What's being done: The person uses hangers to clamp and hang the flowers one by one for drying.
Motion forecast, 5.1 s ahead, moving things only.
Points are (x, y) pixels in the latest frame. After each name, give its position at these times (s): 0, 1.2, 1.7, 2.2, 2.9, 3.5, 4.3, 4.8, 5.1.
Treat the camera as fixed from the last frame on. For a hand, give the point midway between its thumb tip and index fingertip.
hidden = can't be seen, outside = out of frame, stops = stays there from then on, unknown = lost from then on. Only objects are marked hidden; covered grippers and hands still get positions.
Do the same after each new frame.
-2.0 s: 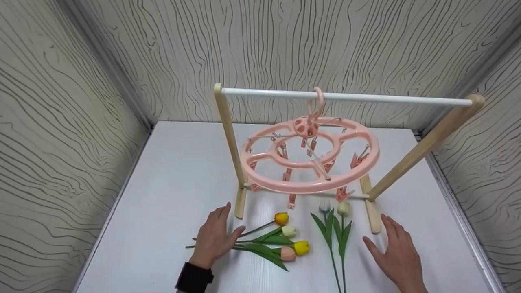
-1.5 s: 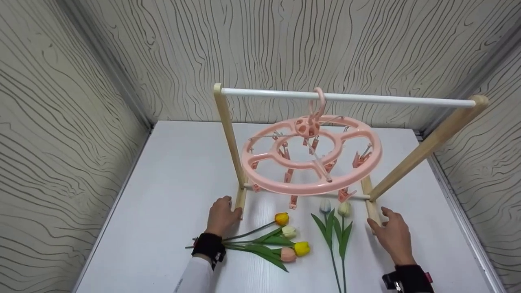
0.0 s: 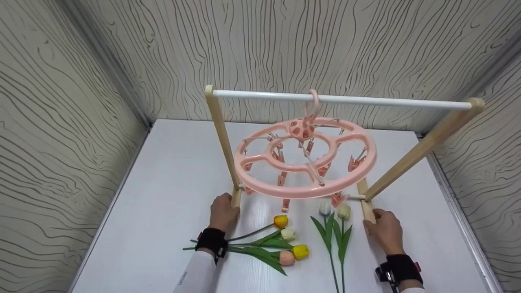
wooden rack with white top bar: (343, 99) (327, 103) stops
pink round clip hanger: (304, 154) (293, 158) stops
pale blue-white tulip: (330, 249) (330, 249) (330, 249) (330, 249) (330, 249) (326, 252) (314, 243) (297, 245) (295, 247)
left hand: (242, 212) (233, 216) (233, 216) (245, 227) (259, 240) (264, 243) (289, 252) (304, 255) (304, 255)
right hand: (376, 222) (367, 226) (369, 226) (359, 241) (337, 271) (333, 273) (328, 261) (316, 263) (311, 263)

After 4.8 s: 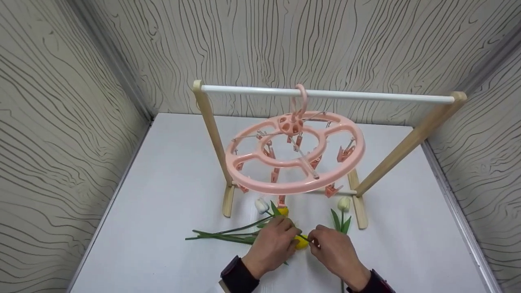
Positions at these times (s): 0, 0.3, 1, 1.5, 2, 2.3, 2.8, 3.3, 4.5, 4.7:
pale blue-white tulip: (298, 234) (296, 237) (293, 236) (290, 231) (293, 224) (294, 227) (300, 228) (309, 226) (307, 228) (308, 233)
left hand: (305, 244) (304, 244) (297, 247) (294, 241) (296, 237) (298, 238) (303, 239) (315, 237) stops
right hand: (316, 252) (311, 252) (311, 248) (315, 237) (326, 219) (328, 216) (324, 220) (327, 220) (320, 234) (312, 242)

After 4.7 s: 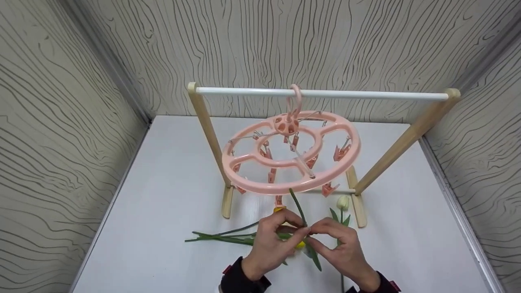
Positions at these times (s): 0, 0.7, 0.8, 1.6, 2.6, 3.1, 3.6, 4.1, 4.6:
pale blue-white tulip: (307, 232) (309, 238) (309, 237) (307, 233) (305, 217) (307, 212) (307, 211) (309, 207) (307, 206)
left hand: (313, 235) (308, 230) (308, 231) (308, 225) (310, 219) (310, 215) (310, 213) (311, 210) (307, 219)
right hand: (311, 241) (316, 248) (317, 247) (330, 189) (321, 197) (318, 199) (316, 202) (320, 200) (334, 197)

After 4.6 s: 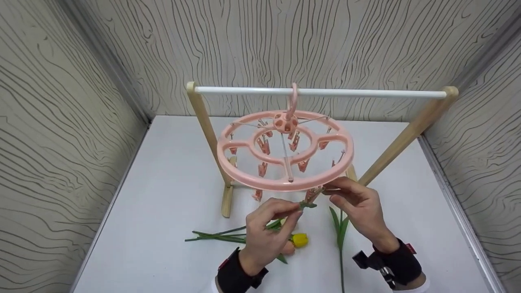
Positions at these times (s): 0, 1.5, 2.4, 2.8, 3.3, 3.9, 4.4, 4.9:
pale blue-white tulip: (307, 204) (326, 189) stops
cream-white tulip: (340, 244) (340, 244) (345, 241) (341, 237) (323, 239) (300, 241) (293, 244) (292, 243)
left hand: (307, 217) (278, 234) (280, 235) (281, 236) (291, 239) (310, 248) (310, 253) (308, 251)
right hand: (333, 195) (346, 259) (356, 253) (352, 251) (335, 255) (319, 257) (313, 259) (312, 259)

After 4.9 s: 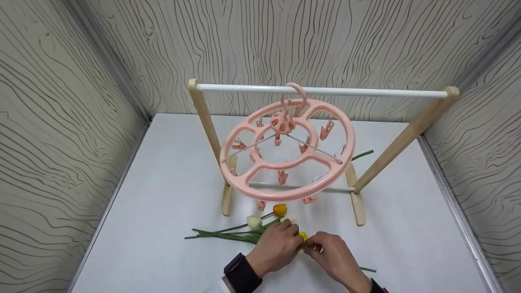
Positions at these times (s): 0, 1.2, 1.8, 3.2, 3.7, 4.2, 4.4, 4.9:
cream-white tulip: (291, 242) (281, 240) (279, 239) (273, 237) (282, 233) (268, 225) (269, 224) (273, 218)
left hand: (307, 250) (304, 245) (307, 246) (312, 241) (303, 242) (286, 231) (282, 225) (282, 216)
right hand: (311, 257) (318, 248) (318, 246) (324, 237) (331, 224) (315, 210) (308, 203) (296, 202)

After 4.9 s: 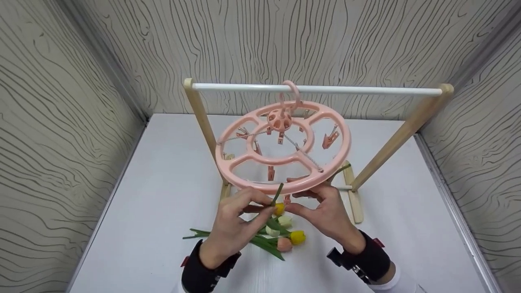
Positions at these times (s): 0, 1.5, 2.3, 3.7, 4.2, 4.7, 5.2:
cream-white tulip: (271, 216) (282, 213) (286, 209) (314, 204) (322, 200) (316, 203) (291, 205)
left hand: (280, 214) (291, 214) (293, 212) (280, 227) (277, 229) (277, 230) (269, 230)
right hand: (293, 200) (295, 201) (297, 206) (324, 197) (331, 191) (327, 193) (324, 199)

